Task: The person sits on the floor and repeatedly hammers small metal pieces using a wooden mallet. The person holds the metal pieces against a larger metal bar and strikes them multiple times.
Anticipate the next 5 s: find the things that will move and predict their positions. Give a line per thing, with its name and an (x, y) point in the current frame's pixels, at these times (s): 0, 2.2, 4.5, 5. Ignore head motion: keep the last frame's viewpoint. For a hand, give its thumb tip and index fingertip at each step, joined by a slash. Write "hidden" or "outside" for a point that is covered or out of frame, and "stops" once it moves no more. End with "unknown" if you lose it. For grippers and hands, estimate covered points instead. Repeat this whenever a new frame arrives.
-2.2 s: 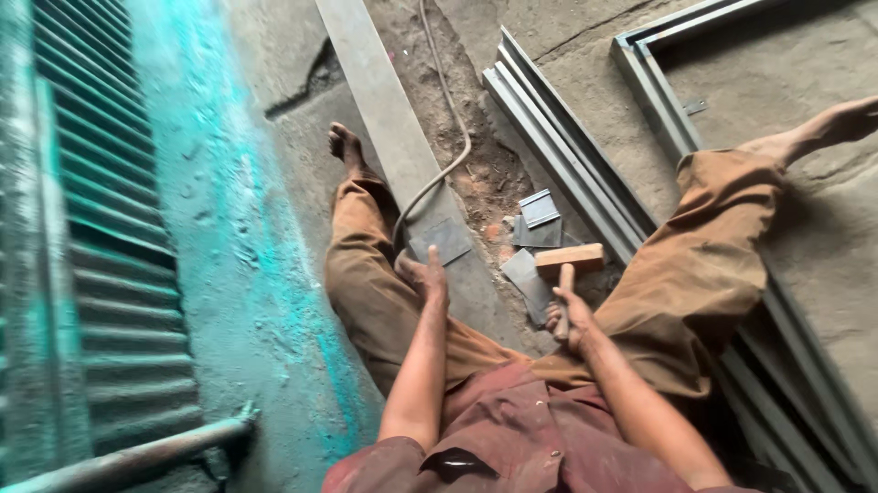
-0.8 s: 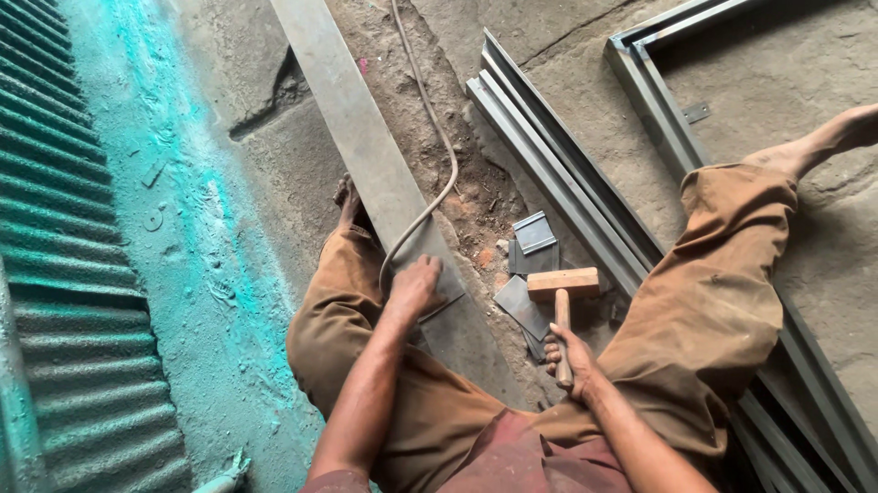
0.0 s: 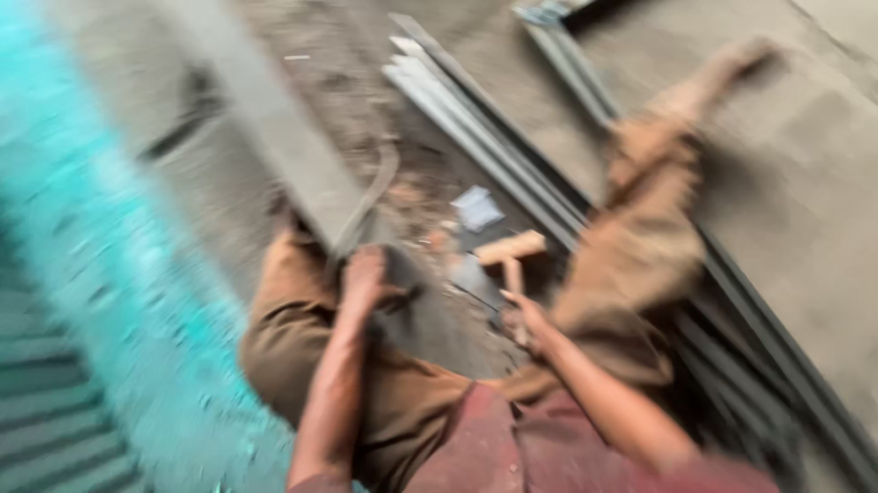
wooden mallet: (512, 263) (463, 226) (703, 213) (717, 210)
right hand: (501, 288)/(503, 307) (459, 312)/(475, 303) (619, 227)/(635, 215) (624, 237)/(639, 239)

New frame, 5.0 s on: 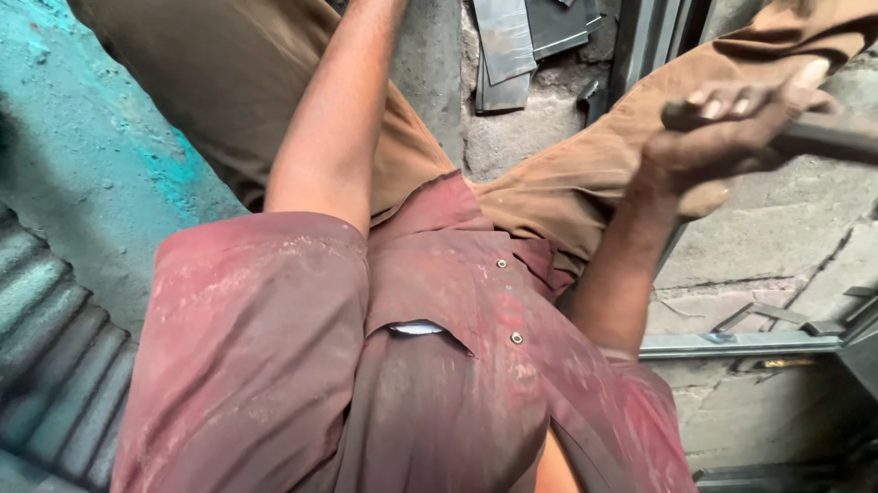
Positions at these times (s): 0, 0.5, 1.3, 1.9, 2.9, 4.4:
wooden mallet: (844, 140) outside outside outside (458, 164) outside
right hand: (720, 88)/(724, 100) (628, 49)/(623, 68) (519, 67)/(530, 68) (519, 63)/(520, 74) (431, 92)/(449, 90) (557, 66)/(557, 88)

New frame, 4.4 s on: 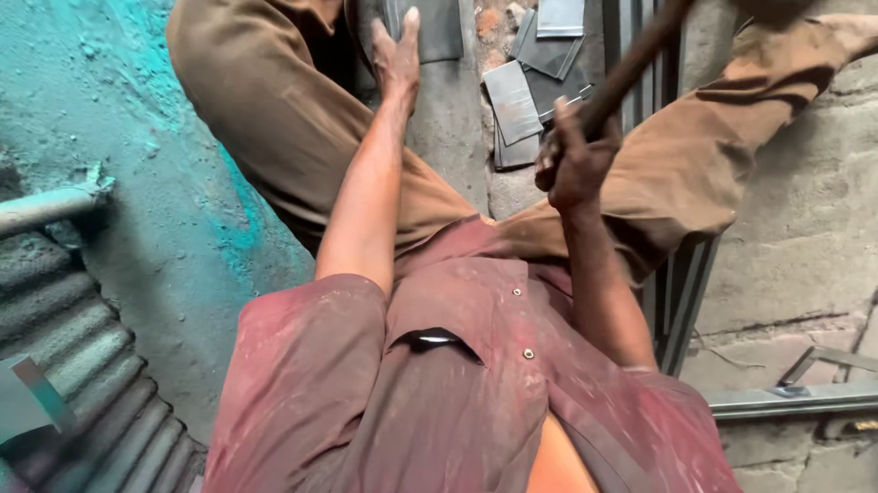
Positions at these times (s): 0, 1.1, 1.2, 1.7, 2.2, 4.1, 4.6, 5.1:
wooden mallet: (658, 38) (488, 79) (488, 76) (488, 69) (484, 70) (678, 113) (563, 75) (563, 36)
small square metal plate: (431, 30) (421, 6) (417, 2) outside outside hidden hidden (439, 18)
left hand: (416, 4)/(379, 5) outside outside outside outside unknown
right hand: (562, 110)/(565, 128) (478, 156)/(486, 181) (475, 155)/(483, 178) (474, 141)/(477, 163) (471, 146)/(471, 167) (605, 134)/(620, 132) (532, 93)/(558, 92) (523, 125)/(533, 128)

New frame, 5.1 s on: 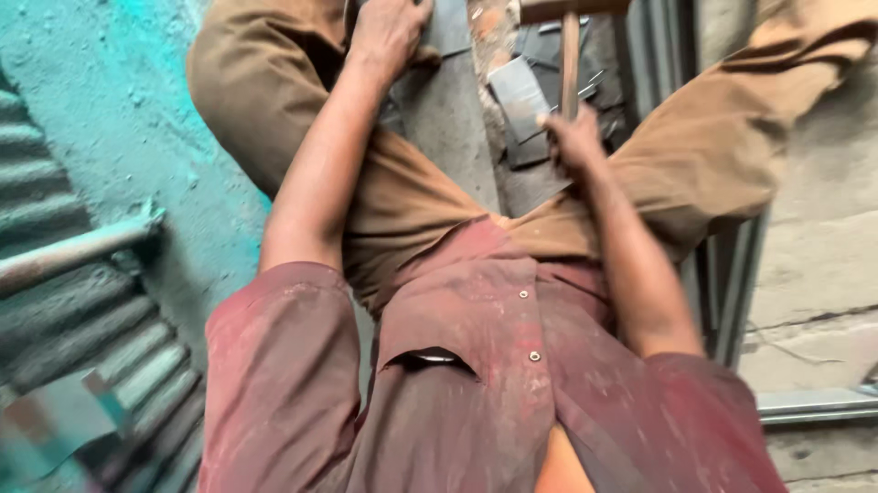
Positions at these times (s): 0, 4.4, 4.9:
wooden mallet: (571, 27) (549, 34) (546, 23)
right hand: (538, 121)/(549, 124) (532, 93)/(532, 100) (523, 86)/(523, 98)

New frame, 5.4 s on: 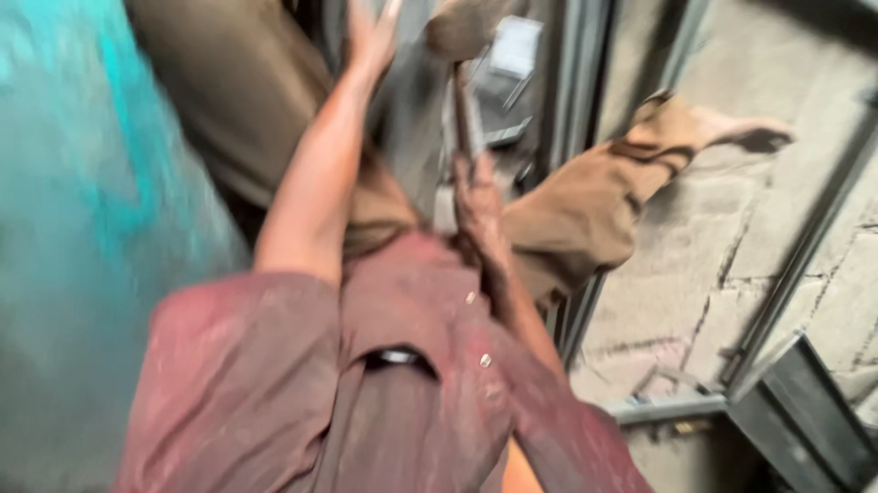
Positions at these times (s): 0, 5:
wooden mallet: (460, 58) (710, 231)
right hand: (464, 155)/(468, 160) (562, 130)/(548, 129)

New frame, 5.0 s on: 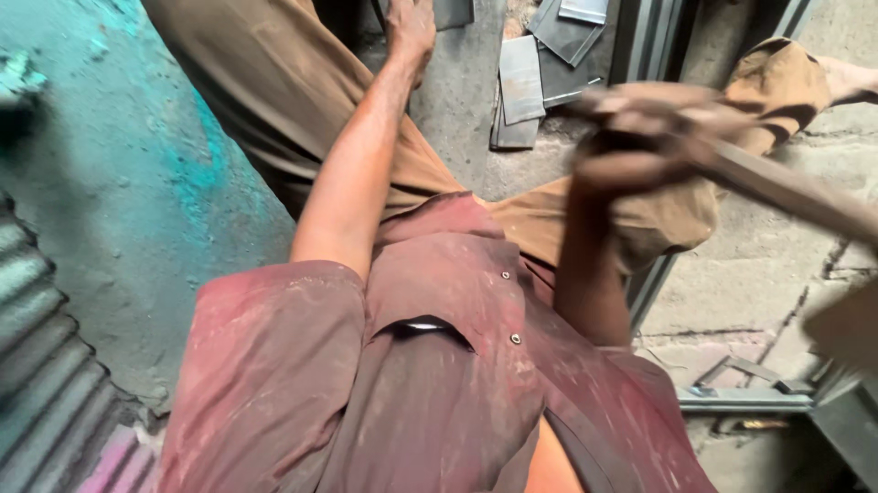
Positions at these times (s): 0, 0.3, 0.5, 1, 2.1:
wooden mallet: (809, 208) (523, 18) outside (570, 2) outside
small square metal plate: hidden (447, 3) outside outside outside
right hand: (627, 84)/(611, 83) (491, 107)/(497, 123) (533, 93)/(535, 111) (512, 113)/(512, 126) (526, 53)/(540, 56)

